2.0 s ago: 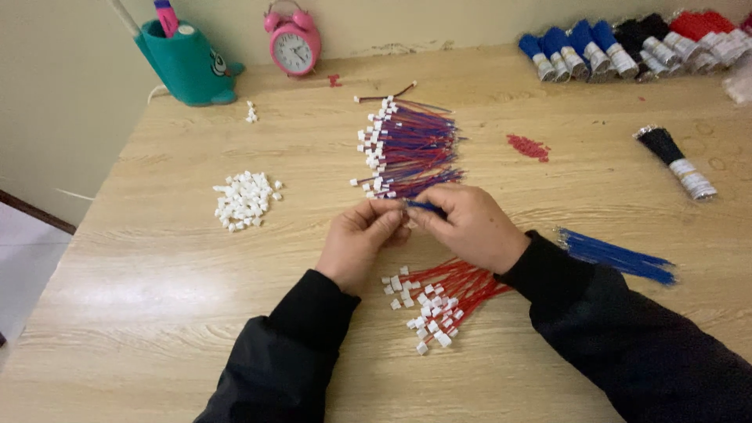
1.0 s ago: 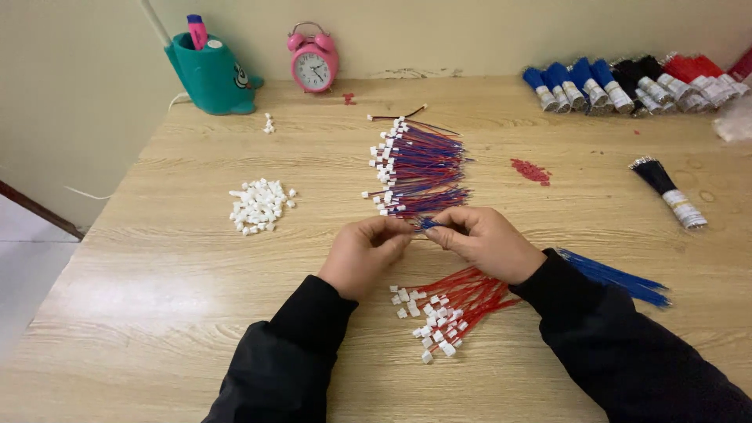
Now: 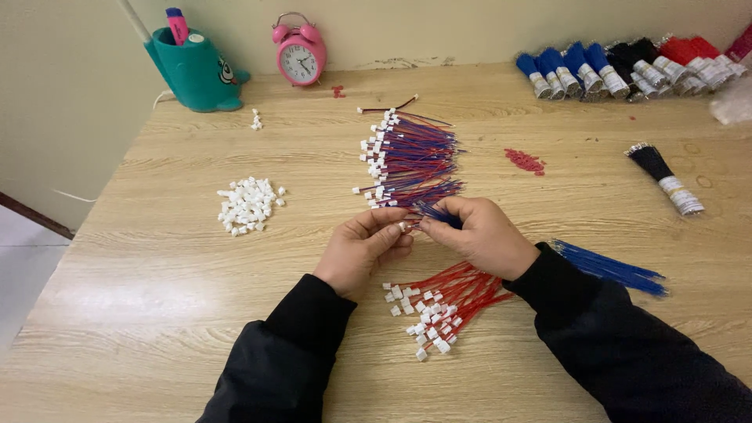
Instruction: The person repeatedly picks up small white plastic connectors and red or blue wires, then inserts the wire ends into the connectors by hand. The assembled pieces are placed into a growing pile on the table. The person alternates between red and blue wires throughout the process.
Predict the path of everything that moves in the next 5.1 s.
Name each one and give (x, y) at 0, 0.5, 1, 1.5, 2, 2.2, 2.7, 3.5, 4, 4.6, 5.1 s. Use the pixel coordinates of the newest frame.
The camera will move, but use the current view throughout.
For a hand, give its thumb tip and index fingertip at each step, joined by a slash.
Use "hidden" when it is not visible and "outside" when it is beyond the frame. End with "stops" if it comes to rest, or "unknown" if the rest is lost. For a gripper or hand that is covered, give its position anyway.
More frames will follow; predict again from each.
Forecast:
small bunch of blue wires: (439, 214) (439, 216) (434, 219) (453, 176) (421, 216) (424, 220) (426, 224) (439, 217) (438, 220) (433, 222) (456, 178)
white connector with red wire: (409, 283) (409, 283) (409, 283) (409, 283) (411, 230) (413, 231) (410, 235) (407, 228) (408, 226) (417, 225) (417, 217)
left hand: (399, 228)/(404, 213) (403, 229)/(404, 211) (408, 232)/(409, 214) (384, 294)/(392, 272) (399, 234)/(401, 225) (403, 229)/(404, 221) (403, 228)/(404, 225) (396, 226)/(404, 221) (395, 226)/(403, 223) (405, 230)/(409, 226) (402, 276)/(406, 252)
right hand: (427, 224)/(424, 223) (427, 224)/(428, 224) (420, 227)/(420, 223) (454, 184)/(443, 192) (425, 223)/(423, 232) (422, 224)/(422, 232) (421, 229)/(419, 237) (424, 227)/(424, 223) (422, 231)/(420, 229) (419, 231)/(423, 227) (453, 182)/(441, 189)

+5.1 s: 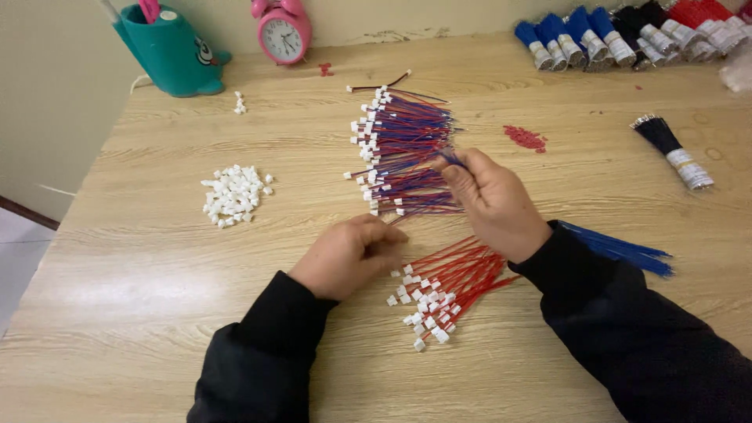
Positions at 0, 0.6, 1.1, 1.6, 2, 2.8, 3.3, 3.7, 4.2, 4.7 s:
small bunch of blue wires: (451, 159) (428, 194) (419, 212) (438, 202) (439, 202) (435, 203) (430, 202) (460, 151) (432, 207) (433, 208)
white connector with red wire: (417, 264) (416, 257) (407, 225) (405, 220) (400, 216) (401, 216) (407, 214) (414, 218) (414, 218) hidden
white connector with red wire: hidden hidden (425, 252) (425, 252) (425, 252) (425, 252) (425, 252) (425, 252) (404, 229) (403, 219)
left hand: (398, 264)/(401, 239) (401, 264)/(403, 253) (400, 223)/(401, 212) (397, 220)/(400, 209) (392, 216)/(398, 207) (391, 214)/(400, 208) (400, 213)/(405, 205) (405, 259)/(406, 233) (400, 237)/(403, 227) (400, 217)/(401, 213)
right hand: (448, 164)/(436, 172) (429, 196)/(424, 205) (417, 216)/(411, 219) (420, 215)/(417, 211) (420, 215)/(418, 211) (417, 217)/(419, 214) (417, 211)/(419, 209) (453, 156)/(441, 156) (420, 212)/(418, 216) (419, 214)/(414, 213)

